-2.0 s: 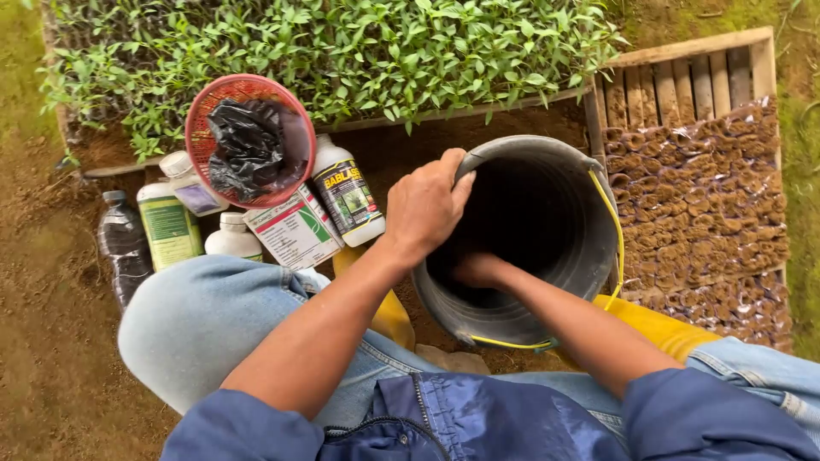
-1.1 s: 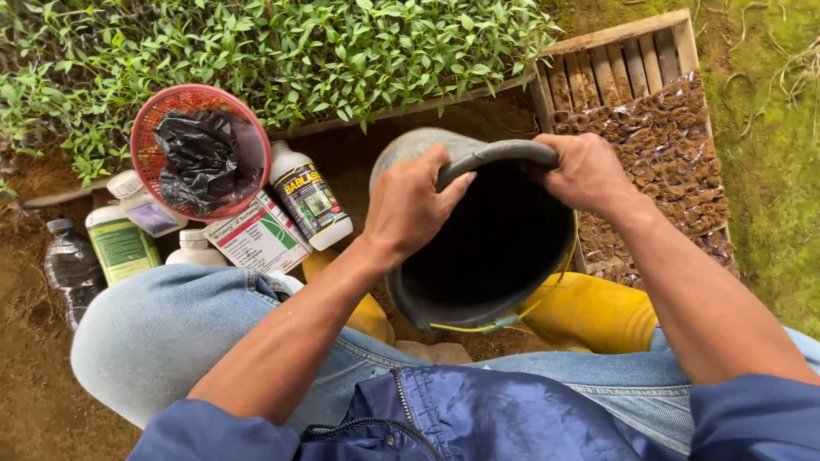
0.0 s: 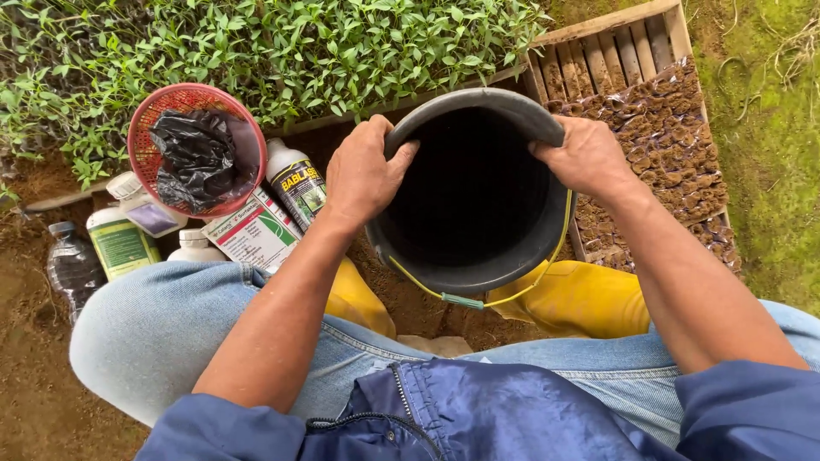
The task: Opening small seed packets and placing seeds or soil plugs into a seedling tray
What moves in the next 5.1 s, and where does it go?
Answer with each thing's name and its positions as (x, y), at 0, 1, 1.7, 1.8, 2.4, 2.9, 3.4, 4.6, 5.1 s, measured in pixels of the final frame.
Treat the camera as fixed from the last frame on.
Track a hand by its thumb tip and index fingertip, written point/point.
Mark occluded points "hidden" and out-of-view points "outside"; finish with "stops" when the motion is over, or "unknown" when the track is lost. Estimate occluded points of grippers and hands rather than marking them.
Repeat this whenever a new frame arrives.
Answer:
black bucket with yellow handle: (469, 195) (487, 176) (516, 140) (518, 140) (518, 142) (518, 140) (515, 144) (465, 199) (461, 203)
small clear plastic seedling bag: hidden hidden hidden hidden hidden hidden hidden (368, 138) (444, 157)
left hand: (412, 144)/(391, 145) (415, 162)/(407, 130) (233, 111)/(230, 124) (209, 121)/(167, 99) (155, 115)/(164, 118) (226, 152)/(227, 153) (238, 185)/(248, 188) (350, 137)/(365, 137) (430, 150)/(438, 149)
right hand: (532, 141)/(536, 144) (551, 178)/(555, 171) (585, 156)/(585, 149) (585, 155)/(589, 149) (583, 156)/(588, 148) (581, 154)/(584, 146) (581, 156)/(582, 146) (533, 166)/(549, 118) (465, 116)/(426, 122)

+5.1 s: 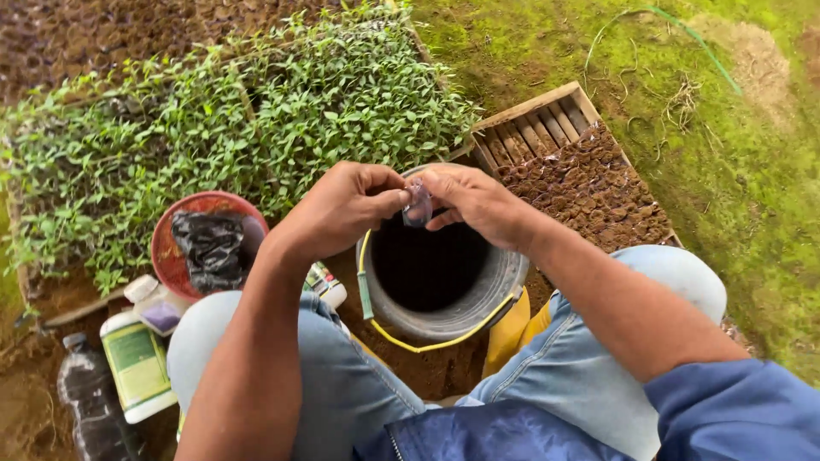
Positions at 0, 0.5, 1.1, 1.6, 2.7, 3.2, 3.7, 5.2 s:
small clear plastic seedling bag: (416, 204) (430, 161) (441, 131) (434, 138) (439, 154) (453, 138) (458, 131) (450, 142)
left hand: (405, 199)/(411, 200) (418, 157)/(422, 160) (443, 126)/(441, 132) (429, 131)/(425, 140) (437, 149)/(434, 164) (457, 149)/(456, 131) (447, 132)/(445, 133) (443, 134)/(446, 141)
right hand: (425, 171)/(399, 183) (439, 148)/(436, 158) (442, 115)/(441, 141) (466, 135)/(453, 137) (454, 141)/(457, 142) (462, 134)/(468, 144) (478, 111)/(467, 122) (459, 128)/(455, 134)

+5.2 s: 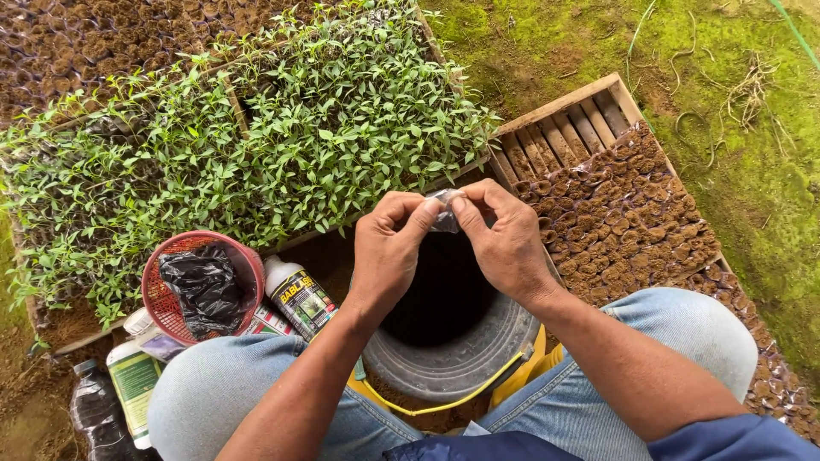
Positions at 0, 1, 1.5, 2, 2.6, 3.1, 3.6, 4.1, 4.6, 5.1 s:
small clear plastic seedling bag: (443, 211) (441, 196) (408, 202) (390, 210) (407, 218) (427, 239) (446, 258) (443, 255) (440, 251) (427, 262)
left hand: (435, 202)/(440, 207) (398, 178)/(430, 183) (390, 206)/(417, 196) (382, 222)/(403, 204) (403, 251)/(411, 219) (423, 266)/(431, 247) (445, 282)/(453, 267) (444, 283)/(454, 268) (437, 277)/(445, 261) (433, 294)/(442, 265)
right hand: (454, 196)/(449, 201) (456, 193)/(447, 193) (445, 305)/(448, 301) (387, 280)/(390, 268) (399, 305)/(407, 304) (484, 221)/(472, 237) (479, 185)/(468, 219) (467, 200)/(466, 245) (472, 200)/(449, 204) (398, 258)/(398, 261)

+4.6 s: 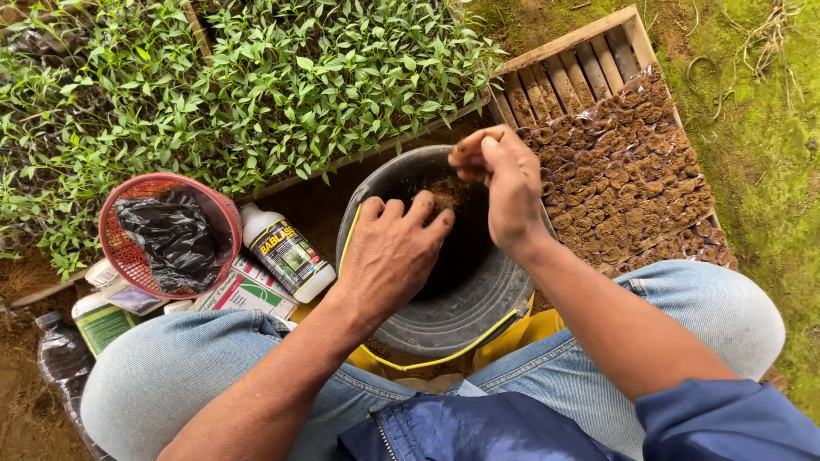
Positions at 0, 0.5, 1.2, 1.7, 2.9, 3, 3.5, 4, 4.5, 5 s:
small clear plastic seedling bag: (439, 205) (425, 216) (408, 199) (437, 211) (418, 201) (420, 205) (418, 199) (408, 202) (412, 200) (428, 208)
left hand: (436, 234)/(444, 216) (430, 251)/(441, 220) (410, 234)/(414, 211) (432, 242)/(444, 221) (417, 233)/(422, 214) (416, 232)/(424, 211) (414, 227)/(426, 208) (402, 232)/(415, 214) (406, 233)/(419, 214) (421, 239)/(432, 224)
right hand: (479, 148)/(452, 152) (389, 211)/(389, 214) (414, 211)/(420, 224) (483, 126)/(469, 159) (451, 202)/(422, 205) (455, 195)/(423, 200) (404, 249)/(415, 253) (389, 264)/(405, 268) (452, 214)/(453, 235) (457, 135)/(444, 170)

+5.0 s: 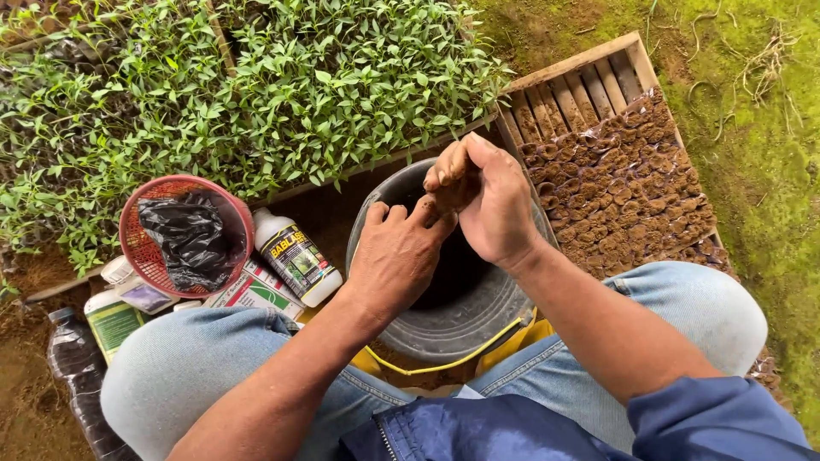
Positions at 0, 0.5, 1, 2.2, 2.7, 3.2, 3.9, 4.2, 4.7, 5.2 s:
small clear plastic seedling bag: (439, 211) (435, 204) (435, 209) (435, 214) (431, 220) (427, 214) (436, 203) (426, 193) (420, 191) (417, 195)
left hand: (432, 241)/(443, 226) (429, 236)/(441, 219) (432, 232)/(434, 225) (431, 200)/(434, 187) (425, 206)/(429, 201) (406, 182)/(438, 195) (465, 232)/(460, 208) (451, 202)/(442, 192) (446, 200)/(438, 188) (448, 209)/(440, 196)
right hand: (471, 140)/(458, 172) (464, 153)/(443, 152) (435, 188)/(421, 188) (435, 187)/(427, 194) (429, 196)/(421, 206) (432, 180)/(408, 198) (453, 160)/(412, 178) (460, 158)/(420, 167) (465, 191)/(425, 162) (457, 197)/(418, 165)

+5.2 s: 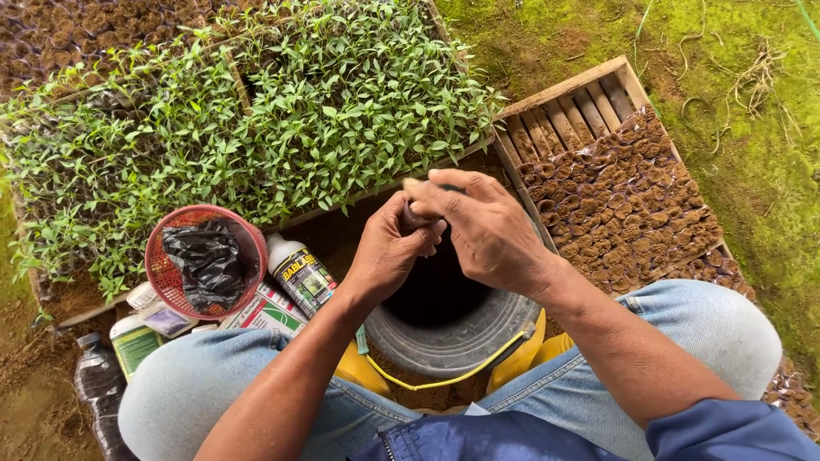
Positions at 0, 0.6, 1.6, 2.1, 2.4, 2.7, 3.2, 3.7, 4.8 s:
small clear plastic seedling bag: (416, 213) (418, 220) (403, 206) (408, 205) (412, 206) (426, 219) (446, 244) (442, 243) (414, 212)
left hand: (445, 225)/(437, 213) (448, 227)/(440, 219) (431, 209)/(422, 187) (434, 211)/(428, 190) (435, 212)/(429, 191) (447, 225)/(443, 207) (470, 252)/(462, 248) (467, 250)/(459, 245) (431, 234)/(435, 214)
right hand: (451, 211)/(413, 183) (450, 214)/(411, 191) (418, 319)/(425, 311) (417, 306)/(433, 307) (429, 235)/(455, 272) (469, 170)/(473, 225) (475, 158)/(469, 205) (462, 181)/(455, 230) (429, 250)/(407, 217)

